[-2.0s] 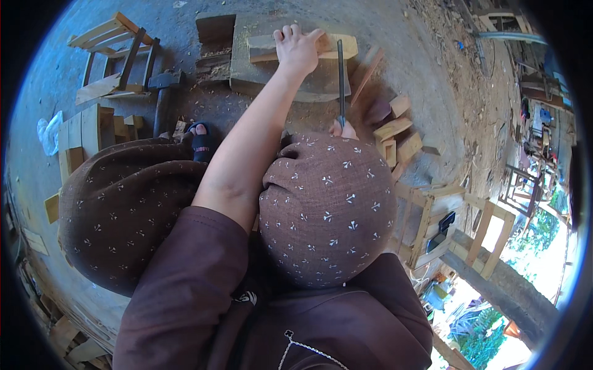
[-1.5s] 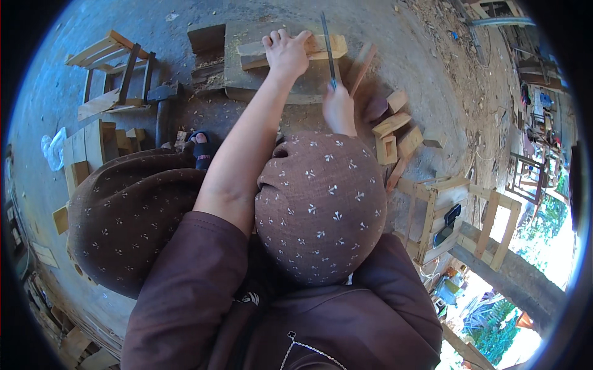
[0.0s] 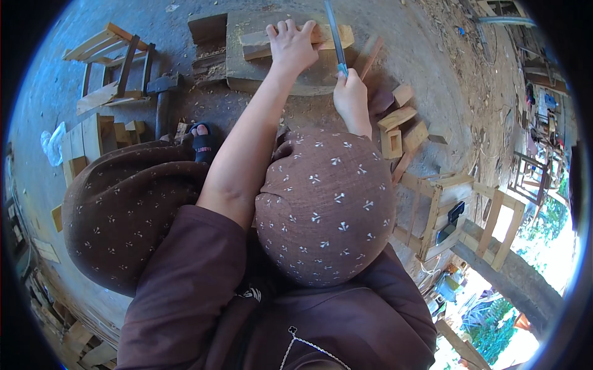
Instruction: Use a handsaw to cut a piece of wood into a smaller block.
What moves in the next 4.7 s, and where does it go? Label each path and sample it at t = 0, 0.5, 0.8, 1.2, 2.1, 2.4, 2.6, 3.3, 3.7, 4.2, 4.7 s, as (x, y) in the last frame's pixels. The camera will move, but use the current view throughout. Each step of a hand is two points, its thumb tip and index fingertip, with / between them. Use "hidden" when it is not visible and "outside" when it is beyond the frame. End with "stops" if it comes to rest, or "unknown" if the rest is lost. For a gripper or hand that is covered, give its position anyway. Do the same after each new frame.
handsaw with blue handle: (335, 37) (334, 32) (335, 27) (339, 49) (338, 33) (335, 48) (338, 51) (347, 60) (334, 38) (333, 43) (336, 64)
long pale wood block: (296, 41) (297, 43) (300, 44) (297, 44) (301, 48) (297, 54) (302, 57) (294, 33) (296, 40) stops
left hand: (318, 44)/(311, 24) (318, 45)/(302, 30) (320, 49)/(303, 30) (316, 47)/(304, 31) (322, 57)/(313, 40) (321, 59)/(312, 39) (321, 66)/(315, 39) (315, 36)/(301, 19) (308, 44)/(305, 24) (313, 44)/(305, 23) (321, 43)/(311, 23)
right hand: (340, 74)/(342, 81) (342, 69)/(345, 72) (341, 70)/(344, 70) (345, 95)/(346, 93) (343, 78)/(346, 76) (338, 94)/(341, 90) (333, 99)/(337, 94) (343, 102)/(344, 105) (336, 78)/(338, 82) (337, 86)/(339, 87) (337, 106)/(340, 105)

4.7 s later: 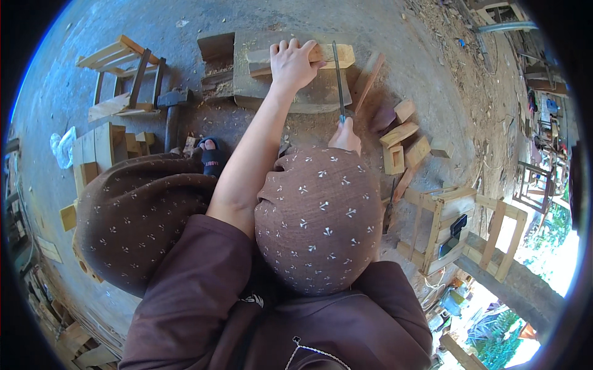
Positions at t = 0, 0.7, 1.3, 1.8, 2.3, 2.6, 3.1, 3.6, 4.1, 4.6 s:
handsaw with blue handle: (338, 81) (343, 88) (343, 86) (341, 76) (334, 51) (343, 79) (342, 85) (331, 51) (346, 62) (340, 61)
right hand: (340, 123)/(342, 122) (343, 129)/(344, 126) (343, 126)/(343, 123) (340, 112)/(342, 112) (337, 86)/(340, 85) (343, 115)/(344, 113) (339, 127)/(340, 124) (338, 83)/(334, 92) (348, 97)/(353, 101) (344, 101)/(346, 103)

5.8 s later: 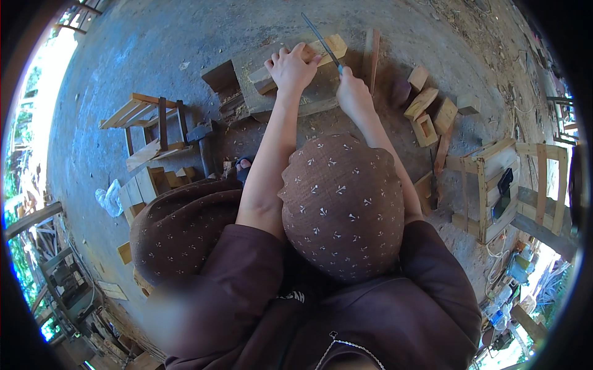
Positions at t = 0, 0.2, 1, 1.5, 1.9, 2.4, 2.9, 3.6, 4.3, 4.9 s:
handsaw with blue handle: (323, 43) (324, 46) (324, 54) (319, 38) (339, 66) (339, 61) (321, 40) (322, 44) (326, 57) (322, 45)
right hand: (343, 85)/(344, 81) (342, 88)/(344, 84) (346, 96)/(348, 91) (339, 74)/(342, 72) (353, 105)/(357, 103) (354, 104)/(356, 102) (341, 78)/(344, 75) (343, 83)/(345, 79) (348, 102)/(348, 94) (341, 84)/(343, 79)

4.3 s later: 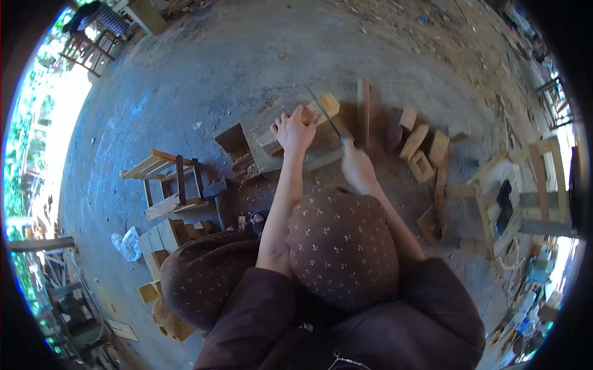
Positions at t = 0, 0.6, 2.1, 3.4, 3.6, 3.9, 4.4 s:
handsaw with blue handle: (326, 115) (322, 103) (338, 123) (335, 122) (333, 117) (324, 102) (323, 95)
right hand: (349, 155)/(348, 148) (342, 139)/(343, 134) (356, 160)/(359, 153) (357, 158)/(358, 150) (356, 153)/(357, 146) (345, 138)/(346, 133) (343, 132)/(344, 126)

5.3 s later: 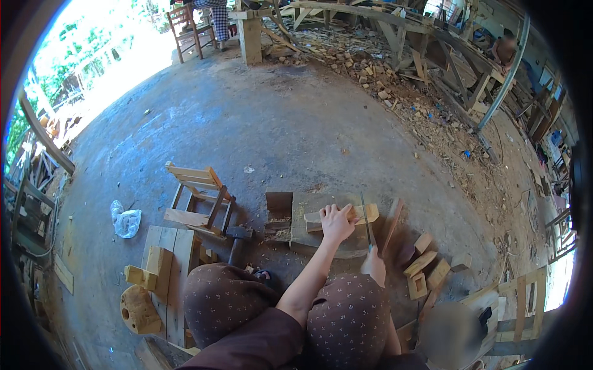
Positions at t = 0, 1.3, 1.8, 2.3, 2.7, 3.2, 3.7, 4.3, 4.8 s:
handsaw with blue handle: (367, 221) (367, 222) (363, 209) (363, 206) (367, 233) (366, 222) (362, 206) (364, 204) (361, 211)
right hand: (368, 255)/(371, 251) (367, 258)/(369, 253) (366, 242)/(369, 240) (367, 239)/(369, 236) (369, 265)/(372, 261) (367, 257)/(370, 254) (366, 241)/(368, 238) (367, 239)/(369, 237) (367, 245)/(370, 243)

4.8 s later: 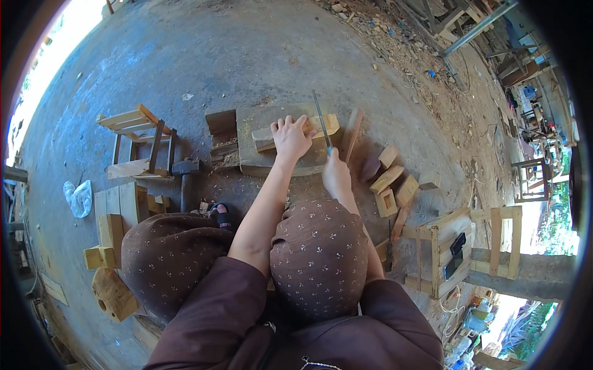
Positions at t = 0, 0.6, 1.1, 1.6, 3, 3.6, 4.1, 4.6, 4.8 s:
handsaw with blue handle: (322, 121) (326, 126) (334, 145) (326, 118) (326, 118) (324, 108) (329, 124) (332, 145) (326, 119)
right hand: (332, 159)/(336, 157) (336, 164)/(338, 155) (337, 185)/(340, 183) (331, 154)/(334, 153) (334, 155)/(336, 151) (331, 144)/(335, 139) (332, 161)/(335, 157) (339, 182)/(342, 179) (333, 157)/(337, 152)

